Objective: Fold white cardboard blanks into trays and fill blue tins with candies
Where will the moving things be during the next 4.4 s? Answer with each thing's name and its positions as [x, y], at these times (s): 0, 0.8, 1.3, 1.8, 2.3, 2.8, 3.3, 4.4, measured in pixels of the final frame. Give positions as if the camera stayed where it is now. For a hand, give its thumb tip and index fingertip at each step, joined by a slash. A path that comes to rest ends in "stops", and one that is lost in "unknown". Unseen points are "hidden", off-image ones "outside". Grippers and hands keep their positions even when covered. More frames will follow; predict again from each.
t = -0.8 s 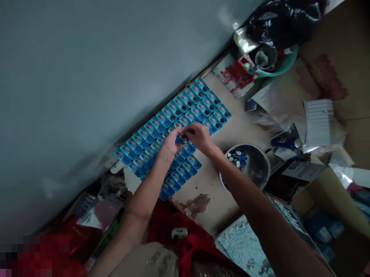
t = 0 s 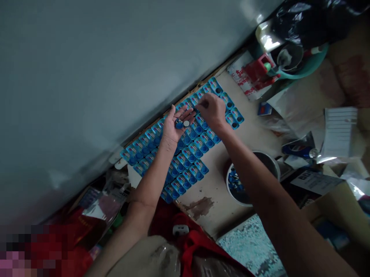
handful of blue and white caps: [182, 123] [175, 121] [175, 127] [172, 137] [169, 132] [169, 136] [160, 131] hidden
left hand: [173, 104]/[187, 103] [172, 107]/[181, 105] [171, 110]/[182, 112] [171, 122]/[181, 123] [164, 114]/[177, 114] [165, 125]/[178, 123] [151, 117]/[164, 115] [227, 121]/[238, 120]
right hand: [198, 109]/[195, 106] [198, 108]/[196, 110] [194, 110]/[193, 110] [192, 120]/[188, 119] [180, 102]/[186, 99] [170, 144]/[167, 147] [184, 119]/[181, 119] [229, 133]/[223, 131]

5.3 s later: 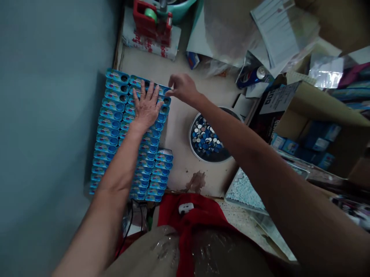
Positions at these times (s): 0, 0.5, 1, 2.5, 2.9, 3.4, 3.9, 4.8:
handful of blue and white caps: hidden hidden [205, 134] [141, 123] [146, 119] [150, 126] [148, 127] [152, 125]
left hand: [154, 87]/[160, 86] [210, 135]/[206, 130] [205, 124]/[206, 122] [134, 114]/[138, 110] [138, 109]/[144, 104] [145, 116]/[150, 113] [143, 116]/[146, 113] [146, 114]/[146, 107]
right hand: [170, 91]/[174, 88] [212, 138]/[212, 133] unknown

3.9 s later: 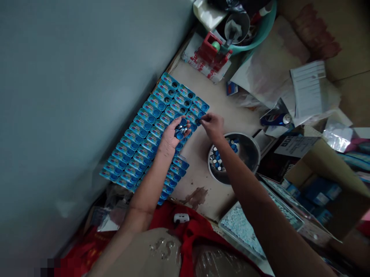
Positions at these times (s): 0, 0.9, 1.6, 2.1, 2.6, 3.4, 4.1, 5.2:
handful of blue and white caps: [182, 129] [185, 129] [174, 112] [184, 123] [172, 114] [181, 131] [170, 127] [161, 115]
left hand: [182, 118]/[185, 117] [185, 117]/[186, 112] [166, 100]/[175, 95] [177, 109]/[185, 108] [164, 102]/[172, 97] [178, 120]/[184, 118] [164, 115]/[174, 111] [150, 100]/[163, 96]
right hand: [201, 121]/[200, 120] [189, 121]/[185, 120] [190, 97]/[192, 89] [188, 111]/[185, 111] [185, 98]/[191, 98] [186, 122]/[183, 123] [180, 109]/[177, 108] [167, 80]/[176, 80]

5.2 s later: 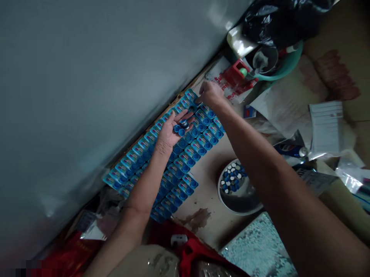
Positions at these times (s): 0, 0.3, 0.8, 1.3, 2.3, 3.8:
handful of blue and white caps: [181, 127] [185, 135] [183, 134] [179, 133] [171, 138] hidden
left hand: [173, 111]/[187, 109] [179, 117]/[192, 114] [178, 119]/[188, 115] [173, 117]/[183, 113] [165, 123]/[175, 120] [265, 186]/[243, 170]
right hand: [192, 93]/[200, 94] [187, 129]/[188, 129] [199, 108]/[197, 107] [189, 105]/[196, 103] [188, 115]/[192, 108] [240, 200]/[238, 195]

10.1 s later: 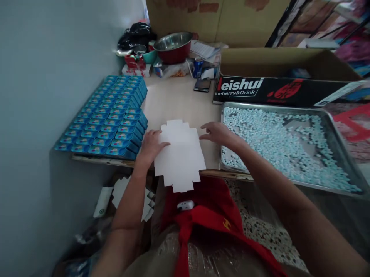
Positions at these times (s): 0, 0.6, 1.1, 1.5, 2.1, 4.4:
stack of white cardboard blanks: [179, 155] [183, 163] [186, 157] [186, 161] [181, 156] [181, 156]
white cardboard blank with blue back: hidden hidden hidden hidden [188, 159] [174, 150]
left hand: [168, 144]/[162, 133] [169, 143]/[166, 129] [164, 135]/[160, 124] [165, 145]/[164, 132] [177, 133]/[176, 131] [181, 157]/[182, 161]
right hand: [198, 139]/[199, 129] [188, 138]/[185, 127] [191, 123]/[194, 124] [199, 135]/[197, 129] [194, 135]/[189, 138] unknown

